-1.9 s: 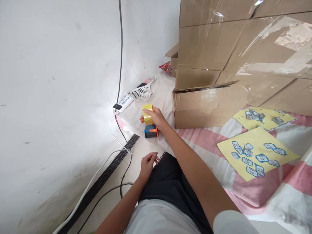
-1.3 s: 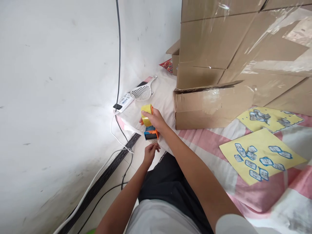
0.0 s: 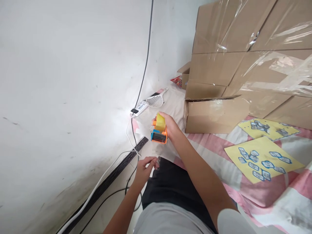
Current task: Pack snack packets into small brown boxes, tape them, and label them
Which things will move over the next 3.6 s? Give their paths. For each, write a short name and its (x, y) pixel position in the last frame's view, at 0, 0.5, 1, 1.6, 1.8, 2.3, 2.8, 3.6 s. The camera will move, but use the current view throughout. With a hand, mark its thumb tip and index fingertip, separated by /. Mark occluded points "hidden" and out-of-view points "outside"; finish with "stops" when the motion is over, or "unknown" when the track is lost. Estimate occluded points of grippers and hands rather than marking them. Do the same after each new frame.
orange and blue tape dispenser with yellow roll: (159, 129) (163, 121) (166, 121) (167, 123) (166, 128) (166, 113) (166, 103) (169, 102)
strip of clear tape: (157, 155) (158, 158) (160, 157) (164, 153) (164, 153) (165, 170) (169, 166) (167, 156)
left hand: (155, 159)/(158, 161) (153, 168)/(157, 173) (156, 167)/(159, 171) (161, 164)/(164, 168) (163, 157)/(167, 160) (165, 162)/(168, 166) (166, 162)/(170, 166) (170, 151)/(169, 150)
right hand: (158, 109)/(158, 114) (161, 102)/(162, 107) (163, 103)/(163, 107) (165, 104)/(165, 108) (163, 109)/(164, 113) unknown

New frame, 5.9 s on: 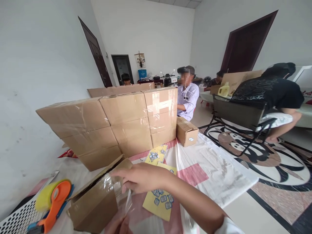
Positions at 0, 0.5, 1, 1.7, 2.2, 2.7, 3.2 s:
small brown cardboard box: (97, 198) (97, 198) (97, 198) (97, 198) (101, 191) (102, 194) (96, 197)
strip of clear tape: (119, 195) (108, 188) (108, 185) (106, 183) (108, 185) (110, 186) (105, 186)
right hand: (129, 185)/(111, 183) (105, 176)/(105, 177) (100, 169)/(97, 169) (96, 166)/(91, 166) (104, 165)/(96, 169) (91, 182)/(103, 177) (89, 179)/(103, 177)

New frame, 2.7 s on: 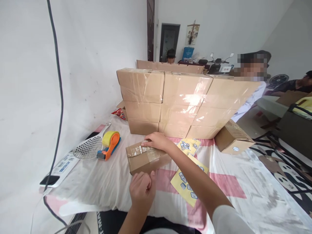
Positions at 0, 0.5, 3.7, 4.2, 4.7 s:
strip of clear tape: (152, 155) (149, 153) (146, 156) (145, 153) (143, 151)
left hand: (152, 172)/(151, 187) (155, 170)/(157, 157) (139, 170)/(134, 161) unknown

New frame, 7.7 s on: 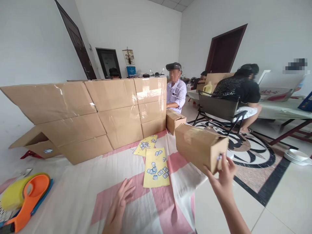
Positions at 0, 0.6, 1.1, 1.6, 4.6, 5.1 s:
small brown cardboard box: (200, 147) (188, 134) (182, 130) (177, 124) hidden hidden
red snack packet: (30, 155) (30, 155) (30, 155) (30, 155) (36, 142) (19, 137)
strip of clear tape: (197, 134) (188, 127) (181, 122) (175, 117) hidden hidden
left hand: (121, 194)/(127, 177) (127, 196)/(133, 186) (129, 197)/(133, 187) (131, 198)/(135, 189) (40, 135)/(40, 138) (10, 133)/outside
right hand: (205, 166)/(225, 154) (190, 152)/(199, 143) (183, 148)/(190, 139) (172, 141)/(181, 131) unknown

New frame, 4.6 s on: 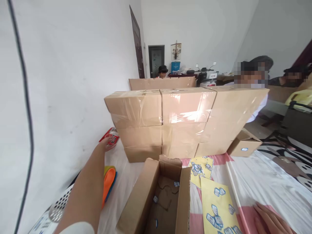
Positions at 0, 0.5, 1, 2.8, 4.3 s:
small brown cardboard box: (161, 198) (161, 198) (161, 198) (161, 198) (171, 225)
red snack packet: (110, 136) (104, 133) hidden (154, 184) (165, 209)
left hand: (113, 132)/(113, 134) (100, 130)/(95, 135) unknown

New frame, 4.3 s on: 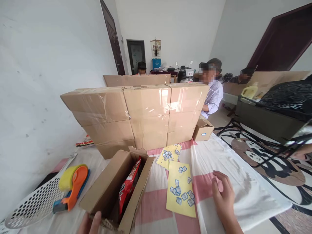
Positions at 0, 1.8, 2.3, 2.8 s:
small brown cardboard box: (122, 192) (136, 203) (134, 201) (131, 199)
red snack packet: (129, 187) (132, 209) hidden hidden
right hand: (213, 179)/(211, 174) (169, 203)/(158, 183) (161, 198)/(155, 174) (159, 189)/(155, 172)

